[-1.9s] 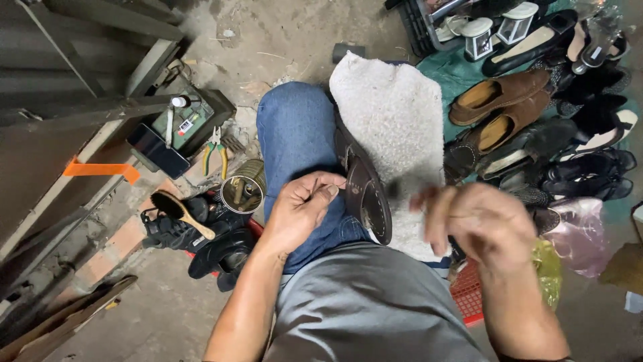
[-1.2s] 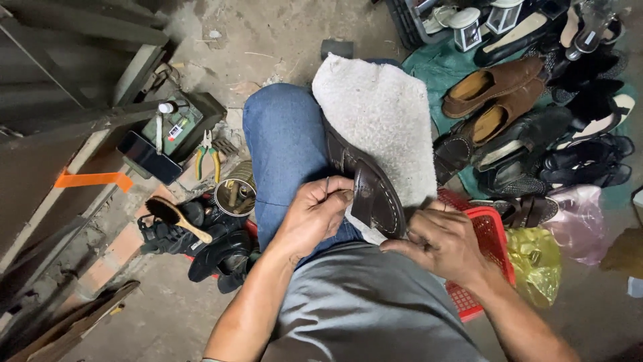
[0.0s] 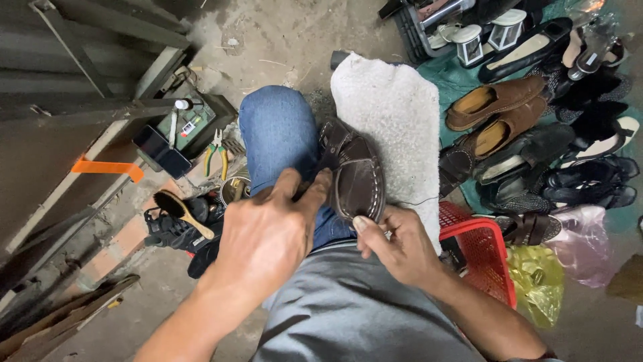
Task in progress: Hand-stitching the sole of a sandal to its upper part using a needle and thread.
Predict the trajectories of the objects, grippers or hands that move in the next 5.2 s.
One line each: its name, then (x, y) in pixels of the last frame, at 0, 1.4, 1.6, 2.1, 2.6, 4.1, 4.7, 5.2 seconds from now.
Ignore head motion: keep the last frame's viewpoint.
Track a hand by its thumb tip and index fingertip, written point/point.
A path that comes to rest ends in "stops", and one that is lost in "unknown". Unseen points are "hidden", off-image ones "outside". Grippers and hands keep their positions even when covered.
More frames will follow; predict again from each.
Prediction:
dark brown leather sandal: (353, 171) (364, 167) (370, 167) (362, 164) (358, 158) (362, 157) (342, 168) (338, 179)
stitching awl needle: hidden (350, 167) hidden hidden hidden hidden (342, 165) (338, 175)
black thread: (417, 202) (417, 202) (417, 202) (417, 202) (417, 202) (417, 202) (415, 187) (413, 174)
left hand: (307, 203)/(322, 171) (332, 182)/(352, 165) (353, 197)/(360, 195) (348, 185)/(364, 166) (351, 175)/(363, 152) (348, 176)/(362, 164) (321, 170)/(319, 172) (322, 181)/(312, 184)
right hand: (357, 223)/(362, 246) (387, 212)/(382, 237) (397, 194)/(402, 210) (372, 191)/(382, 196) (367, 195)/(380, 169) (373, 188)/(381, 170) (394, 200)/(378, 186) (387, 180)/(385, 184)

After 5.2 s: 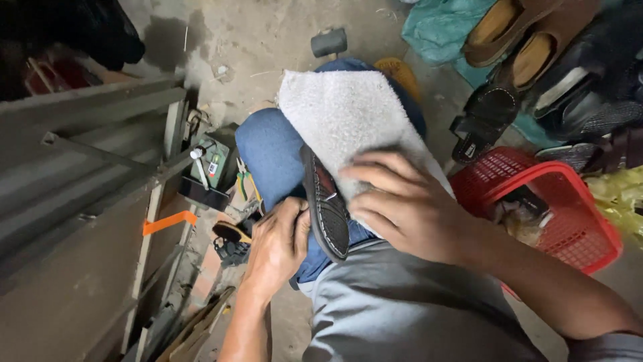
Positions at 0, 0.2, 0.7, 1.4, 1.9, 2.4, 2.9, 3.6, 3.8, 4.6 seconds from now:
dark brown leather sandal: (325, 204) (328, 206) (318, 187) (305, 191) (317, 200) (308, 205) (310, 193) (297, 182) (296, 182) (310, 190)
stitching awl needle: (323, 200) (326, 203) (316, 187) (299, 205) (287, 217) (257, 244) (278, 237) (280, 237) (281, 238) (292, 237)
black thread: (413, 161) (411, 158) (341, 178) hidden hidden hidden (425, 195) (379, 173) (379, 176) (351, 182)
left hand: (308, 214)/(302, 217) (313, 216)/(309, 219) (312, 199)/(310, 203) (283, 208)/(284, 236) (305, 222)/(302, 205) (267, 248)/(259, 260) (294, 239)/(282, 252) (280, 246)/(282, 249) (283, 246)/(283, 250) (313, 228)/(317, 227)
right hand: (354, 210)/(357, 211) (365, 222)/(353, 230) (361, 181)/(330, 160) (346, 193)/(317, 182) (347, 240)/(284, 195) (333, 242)/(262, 185) (368, 239)/(344, 242) (275, 237)/(283, 224) (282, 237)/(290, 238) (311, 259)/(314, 256)

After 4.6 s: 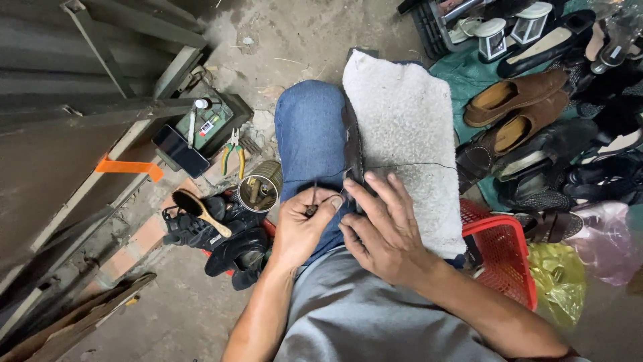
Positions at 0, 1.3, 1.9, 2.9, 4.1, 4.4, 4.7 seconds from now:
dark brown leather sandal: (353, 161) (377, 146) (375, 139) (356, 149) stops
stitching awl needle: (312, 203) (344, 189) (351, 186) hidden hidden hidden hidden
black thread: (392, 166) (291, 182) (291, 182) (291, 182) (323, 164) (324, 176) (323, 177)
left hand: (337, 200)/(342, 200) (361, 180)/(366, 158) (366, 178)/(379, 168) (320, 222)/(331, 221) (306, 212)/(312, 206) (173, 229)/(180, 231) (211, 212)/(207, 200)
right hand: (341, 224)/(344, 221) (401, 200)/(400, 194) (412, 198)/(408, 197) (322, 342)/(305, 330) (390, 181)/(378, 173) (385, 179)/(376, 173) (384, 179)/(377, 173)

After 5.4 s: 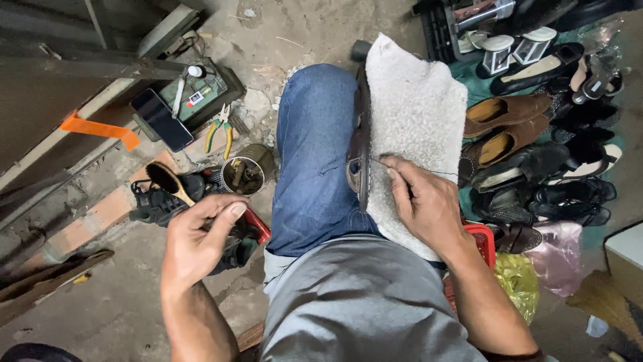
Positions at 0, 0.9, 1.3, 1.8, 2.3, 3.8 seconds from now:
dark brown leather sandal: (360, 143) (360, 143) (374, 139) (381, 141) (393, 138) (393, 158)
stitching awl needle: hidden (326, 197) (363, 206) (369, 199) (402, 206) hidden
black thread: (327, 174) (306, 178) (299, 180) stops
left hand: (241, 207)/(249, 199) (342, 192)/(346, 177) (379, 195)/(389, 181) (388, 191)/(399, 178) (416, 191)/(428, 173) (397, 195)/(411, 167)
right hand: (392, 171)/(382, 162) (374, 167)/(386, 157) (448, 155)/(445, 178) (383, 217)/(412, 155) (411, 218)/(437, 205) (438, 175)/(438, 191)

